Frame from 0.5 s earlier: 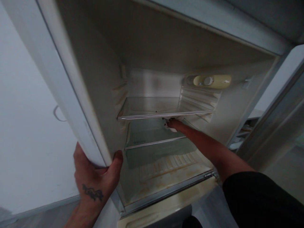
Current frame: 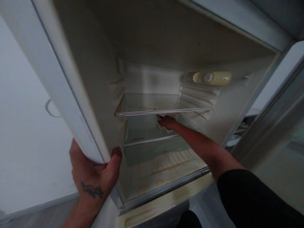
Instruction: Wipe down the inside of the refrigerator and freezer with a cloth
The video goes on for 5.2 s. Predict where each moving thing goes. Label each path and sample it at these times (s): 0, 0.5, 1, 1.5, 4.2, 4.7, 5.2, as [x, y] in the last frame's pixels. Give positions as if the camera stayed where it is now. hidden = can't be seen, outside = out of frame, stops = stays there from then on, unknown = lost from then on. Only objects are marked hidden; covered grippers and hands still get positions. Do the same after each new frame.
white cleaning cloth: hidden [138, 133] [185, 125] [170, 130] [186, 129] [186, 129] [161, 133]

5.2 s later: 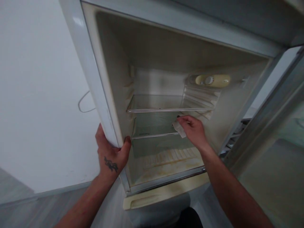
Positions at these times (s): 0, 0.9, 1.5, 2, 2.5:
white cleaning cloth: [163, 128] [136, 132] [196, 141] [172, 149] [165, 148]

